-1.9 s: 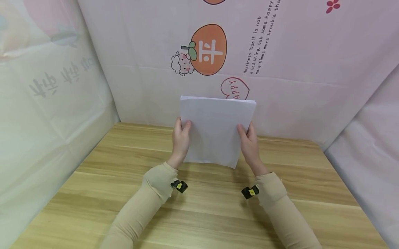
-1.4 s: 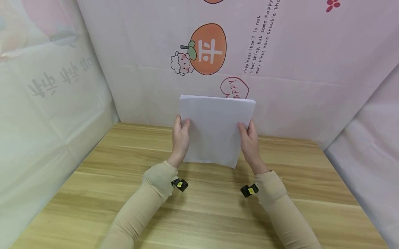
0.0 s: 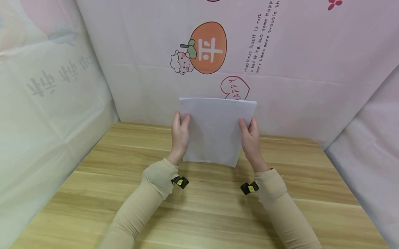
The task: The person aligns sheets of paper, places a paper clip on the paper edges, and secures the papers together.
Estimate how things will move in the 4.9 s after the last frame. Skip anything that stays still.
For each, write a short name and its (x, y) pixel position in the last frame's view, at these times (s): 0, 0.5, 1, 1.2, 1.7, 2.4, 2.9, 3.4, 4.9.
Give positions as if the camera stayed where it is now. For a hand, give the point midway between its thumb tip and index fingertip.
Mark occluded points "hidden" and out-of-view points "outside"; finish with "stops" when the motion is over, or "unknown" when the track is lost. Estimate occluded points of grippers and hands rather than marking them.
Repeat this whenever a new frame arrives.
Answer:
left hand: (192, 115) (192, 114) (192, 112) (192, 110) (192, 110) (191, 107) (191, 104) (190, 103) (191, 100)
right hand: (246, 115) (248, 112) (248, 110) (248, 109) (247, 109) (249, 106) (249, 107) (249, 106) (252, 103)

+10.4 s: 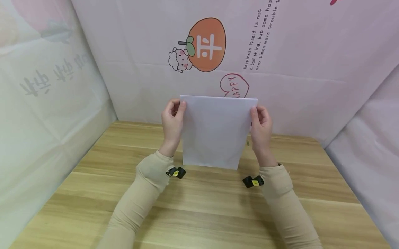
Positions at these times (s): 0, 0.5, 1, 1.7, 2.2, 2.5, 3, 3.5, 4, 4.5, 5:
right hand: (256, 107) (255, 113) (255, 119) (254, 126) (253, 131) (253, 133) (254, 134) (254, 135) (253, 136) (252, 139) (251, 141)

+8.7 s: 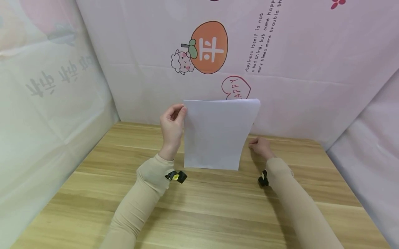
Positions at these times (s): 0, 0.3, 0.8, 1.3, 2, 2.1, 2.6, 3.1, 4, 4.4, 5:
small metal paper clip: hidden hidden hidden hidden hidden hidden hidden (251, 141) (248, 137) (247, 136) (245, 132)
right hand: (254, 144) (254, 145) (255, 145) (257, 145) (256, 143) (256, 142) (257, 142) (256, 141) (254, 138) (253, 136) (249, 130)

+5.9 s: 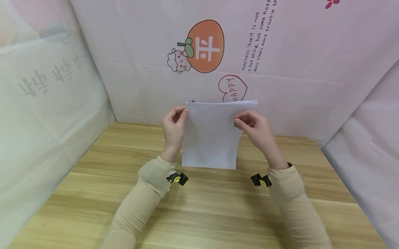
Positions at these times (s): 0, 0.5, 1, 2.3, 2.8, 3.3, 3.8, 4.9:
small metal paper clip: (234, 123) (228, 117) (223, 113) (211, 107) (207, 104) (206, 101) (204, 101) (201, 102)
right hand: (239, 120) (232, 114) (227, 111) (216, 103) (212, 99) (211, 96) (209, 96) (206, 98)

